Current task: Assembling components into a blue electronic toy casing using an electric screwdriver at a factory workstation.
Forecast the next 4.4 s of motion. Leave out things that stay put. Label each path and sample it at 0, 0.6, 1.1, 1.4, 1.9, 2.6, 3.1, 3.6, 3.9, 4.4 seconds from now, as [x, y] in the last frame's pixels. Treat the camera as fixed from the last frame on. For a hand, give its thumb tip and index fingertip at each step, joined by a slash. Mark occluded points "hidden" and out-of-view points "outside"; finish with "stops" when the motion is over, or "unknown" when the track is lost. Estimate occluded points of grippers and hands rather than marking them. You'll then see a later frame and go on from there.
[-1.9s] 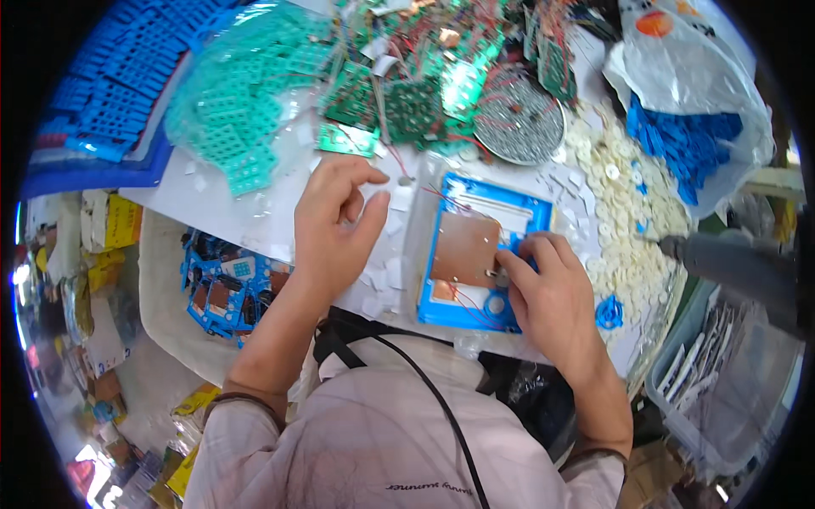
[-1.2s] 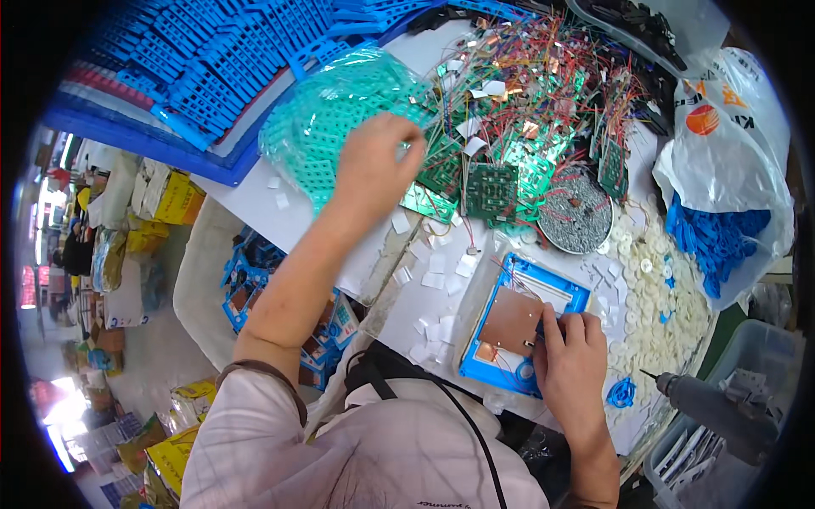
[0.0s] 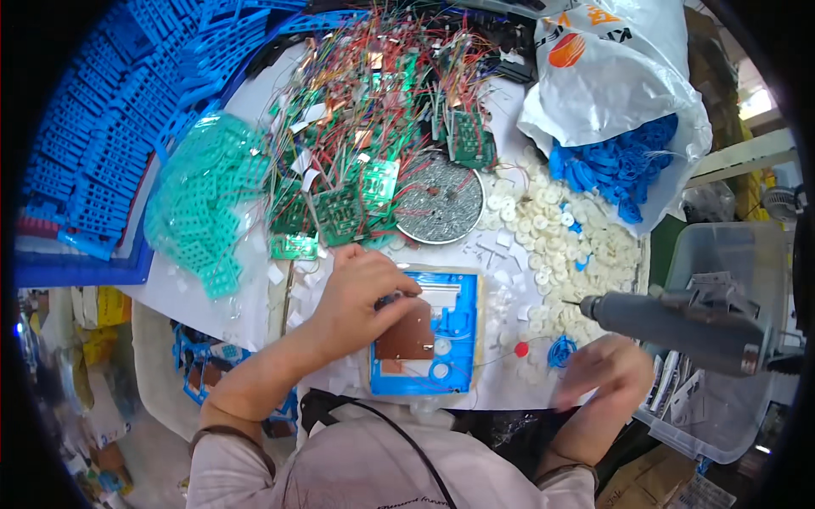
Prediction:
black plastic mechanism module: hidden hidden [616, 142] [505, 376] [418, 328] [423, 328] [437, 334] [439, 331] [437, 328] hidden
left hand: [410, 300]/[408, 290] [419, 325]/[412, 315] [407, 320]/[412, 311] [403, 317]/[409, 307] [403, 316]/[405, 305] [402, 324]/[404, 315] [411, 337]/[405, 316] [409, 326]/[403, 312] [404, 312]/[398, 304] [399, 338]/[396, 322]
right hand: [571, 389]/[554, 379] [516, 74]/[514, 50] [614, 175]/[628, 150] [513, 393]/[521, 352] [437, 358]/[444, 306] [446, 353]/[450, 312] [447, 349]/[451, 314] [444, 345]/[449, 307] [440, 340]/[440, 303] [445, 343]/[426, 316]

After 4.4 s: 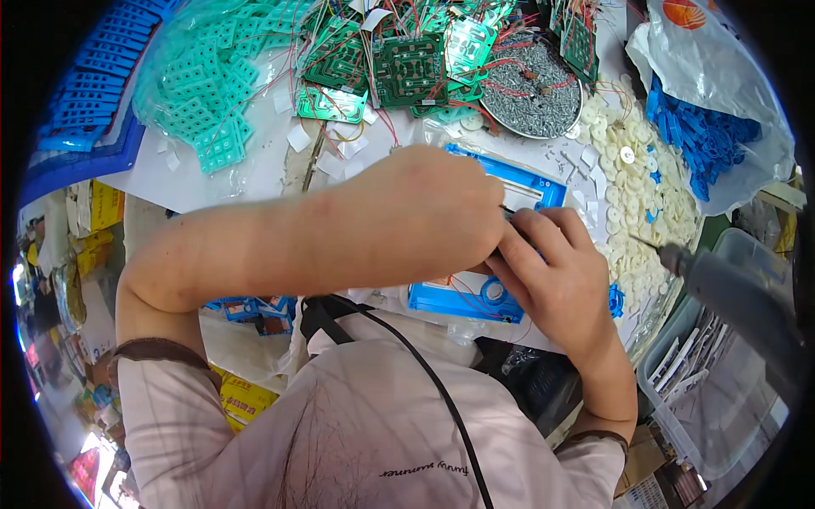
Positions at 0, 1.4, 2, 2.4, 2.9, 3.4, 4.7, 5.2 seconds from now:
gray electric screwdriver: [739, 303] [739, 303] [739, 303] [739, 303] [738, 262] [733, 285] [654, 332] [639, 342]
left hand: [459, 244]/[458, 223] [472, 211]/[456, 201] [523, 112]/[522, 101] [536, 115]/[538, 105] [550, 112]/[547, 106] [572, 163]/[562, 143] [452, 263]/[471, 215] [466, 264]/[477, 214]
right hand: [508, 261]/[499, 222] [505, 266]/[499, 221] [508, 265]/[522, 216] [758, 327]/[796, 232] [726, 275]/[726, 159] [716, 283]/[748, 198] [585, 336]/[644, 265] [537, 325]/[600, 274]

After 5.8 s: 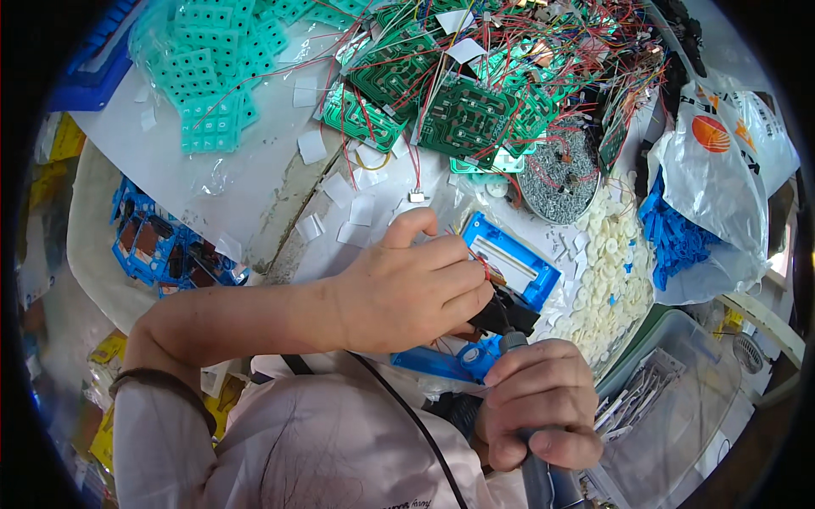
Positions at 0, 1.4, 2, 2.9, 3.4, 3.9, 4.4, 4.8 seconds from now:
black plastic mechanism module: [502, 313] [504, 315] [521, 294] [518, 267] [528, 272] stops
gray electric screwdriver: [541, 445] [655, 427] [720, 377] [720, 377] [720, 377] [700, 356] [689, 370] [629, 440]
left hand: [460, 328]/[482, 290] [455, 330]/[478, 295] [469, 307]/[495, 245] [449, 301]/[496, 254] [512, 222]/[521, 208] [558, 185]/[559, 177] [580, 216]/[578, 199] [493, 353]/[523, 347]
right hand: [480, 445]/[530, 436] [629, 475]/[706, 416] [515, 329]/[540, 294] [509, 289]/[532, 260] [660, 339]/[681, 271] [683, 358]/[709, 268] [681, 382]/[731, 305] [631, 490]/[675, 447]

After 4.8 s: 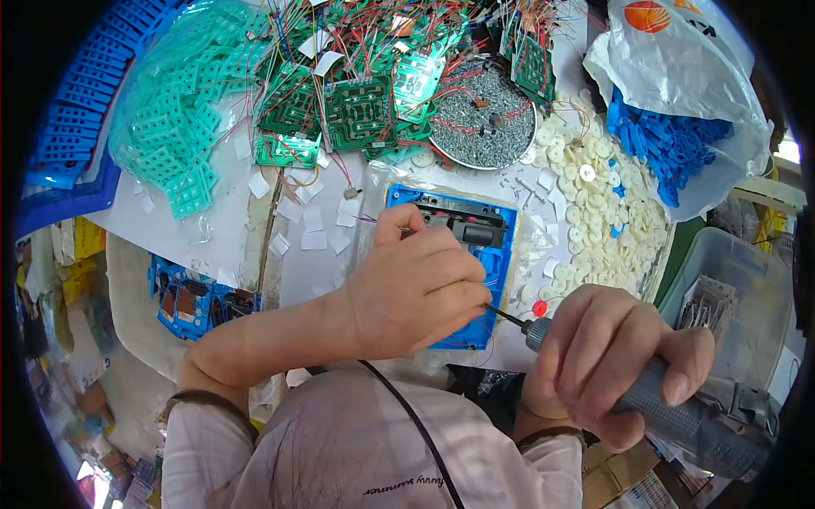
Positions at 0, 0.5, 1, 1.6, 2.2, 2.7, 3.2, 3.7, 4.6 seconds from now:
blue toy casing with brown circuit board: [446, 265] [446, 265] [446, 265] [183, 323] hidden hidden hidden hidden hidden
black plastic mechanism module: [461, 224] [461, 224] [477, 226] [154, 292] hidden hidden hidden hidden hidden
gray electric screwdriver: [656, 388] [672, 358] [645, 266] [694, 341] stops
round blue plastic wheel part: hidden hidden hidden hidden [649, 269] [464, 323] [455, 326] [454, 316] [463, 290]
left hand: [465, 316]/[484, 301] [474, 272]/[485, 248] [459, 250]/[465, 227] [149, 315]/[156, 257] [313, 344]/[319, 332] [453, 327]/[444, 316] [465, 323]/[479, 286] [441, 321]/[472, 249] outside
right hand: [610, 462]/[675, 391] [623, 380]/[681, 314] [516, 211]/[563, 206] [649, 166]/[650, 150] [662, 264]/[659, 248] [479, 324]/[482, 296] [473, 323]/[479, 286] [473, 321]/[479, 310] [581, 296]/[581, 290]

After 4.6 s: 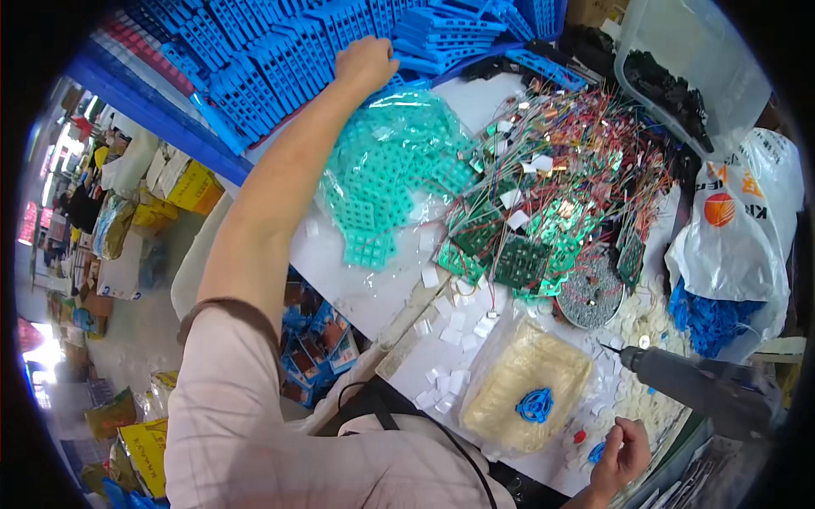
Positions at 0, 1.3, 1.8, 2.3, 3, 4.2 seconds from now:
blue toy front panel with keypad holes: hidden hidden [525, 360] [512, 360] [511, 363] [531, 406]
white printed faceplate sticker: hidden hidden hidden hidden [580, 474] [511, 388]
right hand: [614, 428]/[616, 424] [655, 457]/[667, 447] [702, 477]/[702, 478] [709, 443]/[717, 440] [602, 491]/[627, 486] [554, 428]/[553, 387]

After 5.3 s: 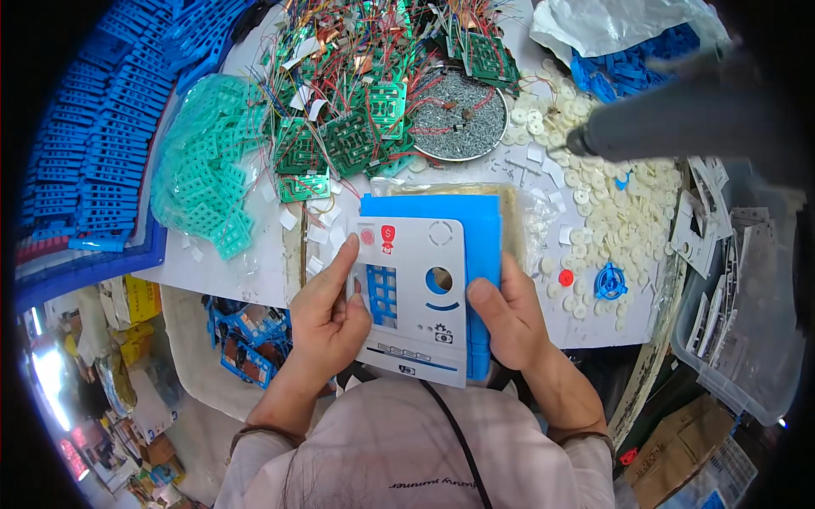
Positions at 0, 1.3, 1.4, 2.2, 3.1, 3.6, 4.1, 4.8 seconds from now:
blue toy front panel with keypad holes: [430, 282] [400, 276] [400, 276] [393, 260] [398, 260] [389, 277] [406, 314] [425, 355]
white printed faceplate sticker: [410, 299] [382, 289] [384, 289] [379, 267] [388, 264] [379, 279] [393, 319] [417, 366]
left hand: [351, 297]/[347, 240] [325, 293]/[328, 231] [326, 293]/[329, 231] [383, 325]/[343, 225] [420, 339]/[389, 249] [390, 345]/[388, 269] [413, 388]/[417, 328] [338, 362]/[359, 361]
right hand: [468, 290]/[450, 250] [440, 263]/[411, 242] [436, 266]/[411, 243] [413, 234]/[393, 220] [429, 222]/[406, 214] [420, 235]/[392, 224] [444, 265]/[407, 255] [479, 348]/[446, 311]

